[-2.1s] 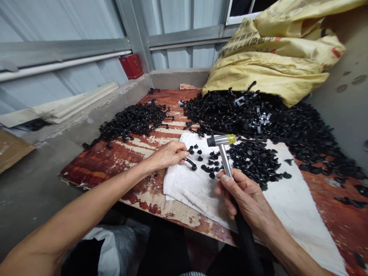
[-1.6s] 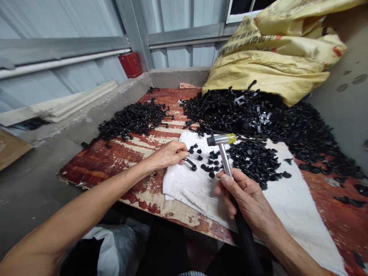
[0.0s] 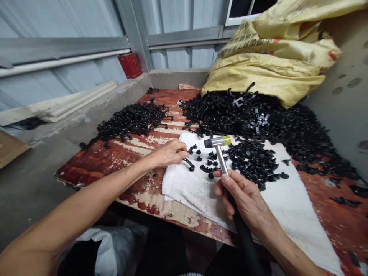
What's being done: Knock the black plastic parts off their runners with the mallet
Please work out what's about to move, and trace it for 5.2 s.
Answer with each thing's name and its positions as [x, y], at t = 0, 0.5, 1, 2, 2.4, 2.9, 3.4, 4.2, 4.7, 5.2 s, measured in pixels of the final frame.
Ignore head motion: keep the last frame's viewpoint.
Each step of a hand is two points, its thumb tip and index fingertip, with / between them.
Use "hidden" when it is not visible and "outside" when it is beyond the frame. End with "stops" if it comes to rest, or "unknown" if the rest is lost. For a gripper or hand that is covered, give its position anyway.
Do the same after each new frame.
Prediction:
mallet with yellow and black head: [228, 186] [223, 171] [221, 166] [260, 186] [255, 182] [255, 186] [251, 183] [251, 182] [250, 182] [246, 183]
black cross-shaped plastic runner: hidden hidden hidden hidden hidden [183, 136] [183, 148] [186, 149] stops
left hand: [186, 155]/[183, 160] [187, 154]/[182, 159] [185, 155]/[180, 161] [143, 114]/[142, 111] [199, 129]/[201, 132] [183, 126]/[184, 128] [188, 145]/[186, 147] [190, 145]/[189, 150] [191, 145]/[189, 151] [190, 145]/[185, 151]
right hand: [220, 173]/[215, 179] [214, 168]/[208, 145] [212, 167]/[203, 144] [250, 169]/[247, 166] [247, 168]/[240, 167] [246, 170]/[240, 167] [242, 170]/[238, 168] [242, 169]/[238, 168] [241, 170]/[237, 168] [237, 168]/[230, 169]

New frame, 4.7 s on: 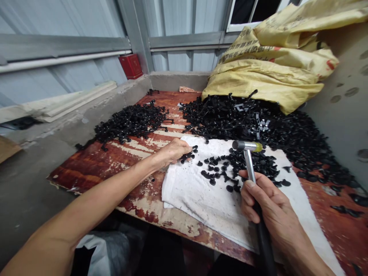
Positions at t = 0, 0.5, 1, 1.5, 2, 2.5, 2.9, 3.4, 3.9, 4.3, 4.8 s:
mallet with yellow and black head: [254, 191] [249, 192] [228, 169] [235, 159] [229, 161] [233, 191] [243, 202] [246, 203] [246, 204] [246, 203] [243, 202]
black cross-shaped plastic runner: [187, 155] [187, 154] [187, 154] [186, 155] [187, 156] [178, 154] [183, 160] [187, 164] stops
left hand: [192, 149]/[189, 155] [191, 150]/[186, 156] [191, 150]/[187, 156] [191, 151]/[187, 158] [192, 151]/[186, 157] [182, 153]/[184, 152] [189, 159]/[190, 158] [191, 162]/[192, 162] stops
right hand: [245, 178]/[239, 175] [240, 176]/[232, 176] [220, 166]/[211, 144] [223, 161]/[213, 138] [221, 161]/[209, 141] [229, 189]/[215, 165] [232, 189]/[227, 168] [235, 188]/[229, 168] [236, 188]/[229, 168] [236, 189]/[228, 168] [235, 196]/[222, 165]

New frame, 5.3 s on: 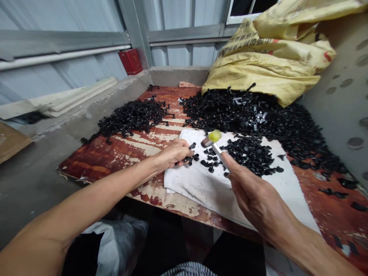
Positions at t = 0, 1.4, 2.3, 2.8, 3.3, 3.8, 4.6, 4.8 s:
mallet with yellow and black head: [236, 178] [245, 185] [246, 184] [239, 185] [224, 175] [230, 177] [238, 182] [243, 183]
black cross-shaped plastic runner: [189, 156] [185, 159] [190, 167] [188, 169] [204, 179] [196, 168] [194, 167] [194, 167]
left hand: [191, 153]/[190, 152] [188, 154]/[183, 153] [198, 160]/[198, 153] [204, 157]/[204, 154] [210, 175]/[207, 178] [199, 161]/[194, 169] [195, 160]/[195, 166] [195, 160]/[195, 166]
right hand: [234, 181]/[217, 154] [236, 175]/[228, 162] [238, 174]/[229, 164] [225, 167]/[226, 177] [211, 158]/[212, 163] [217, 161]/[218, 165] [224, 168]/[222, 171] [229, 167]/[231, 171]

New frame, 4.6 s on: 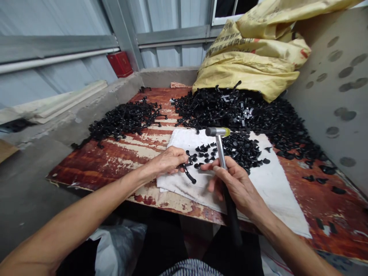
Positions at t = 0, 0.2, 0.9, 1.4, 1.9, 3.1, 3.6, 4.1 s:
mallet with yellow and black head: [225, 176] [229, 177] [229, 177] [229, 176] [229, 178] [233, 179] [248, 171] [250, 169]
left hand: [187, 158]/[186, 164] [187, 159]/[186, 164] [187, 158]/[187, 164] [188, 158]/[186, 164] [186, 157]/[183, 160] [183, 157]/[179, 160] [177, 124]/[180, 123] [184, 123]/[188, 116]
right hand: [212, 164]/[211, 167] [216, 162]/[219, 166] [217, 163]/[219, 166] [216, 164]/[218, 166] [219, 172]/[211, 164] [228, 180]/[217, 162] [241, 164]/[235, 164] [243, 163]/[240, 171]

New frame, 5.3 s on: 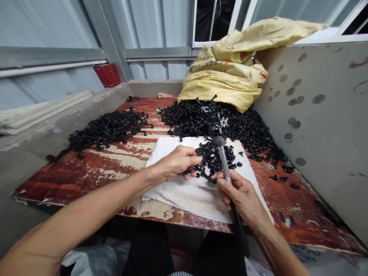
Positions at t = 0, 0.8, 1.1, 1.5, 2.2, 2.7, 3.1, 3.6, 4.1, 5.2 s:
mallet with yellow and black head: [229, 184] [231, 185] [230, 185] [230, 184] [229, 183] [230, 183] [229, 183] [229, 184] [215, 187] [197, 185]
black cross-shaped plastic runner: [191, 169] [168, 179] [168, 179] [167, 178] [167, 178] [167, 179] [167, 179] [168, 178] [167, 178] [178, 208]
left hand: [201, 159]/[199, 163] [177, 173]/[168, 177] [176, 173]/[168, 178] [176, 172]/[168, 177] [175, 172]/[168, 177] [172, 172]/[167, 176] [172, 171]/[167, 177] [170, 172]/[167, 177] [170, 173]/[167, 177] [181, 196]/[177, 205]
right hand: [216, 177]/[216, 179] [216, 177]/[220, 179] [217, 177]/[220, 178] [217, 178]/[220, 179] [216, 177]/[220, 179] [217, 178]/[220, 179] [216, 178]/[220, 178] [215, 177]/[218, 178] [213, 191]/[204, 170] [184, 183]/[189, 186]

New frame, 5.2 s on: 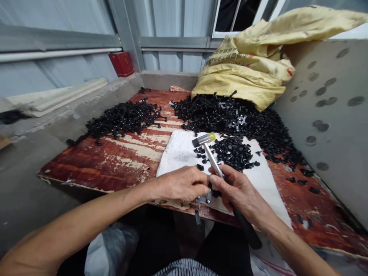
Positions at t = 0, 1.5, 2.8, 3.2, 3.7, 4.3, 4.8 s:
mallet with yellow and black head: [221, 179] [233, 173] [241, 187] [241, 186] [238, 189] [250, 189] [238, 187]
black cross-shaped plastic runner: [201, 199] [180, 169] [193, 164] stops
left hand: [203, 188]/[198, 196] [184, 164]/[181, 165] [196, 164]/[193, 162] [196, 164]/[194, 162] [196, 162]/[192, 160] [198, 164]/[192, 159] [198, 165]/[194, 162]
right hand: [209, 175]/[210, 179] [231, 174]/[224, 174] [235, 177]/[226, 174] [234, 179]/[226, 175] [233, 185]/[226, 174] [247, 193]/[236, 164] [242, 197]/[226, 171]

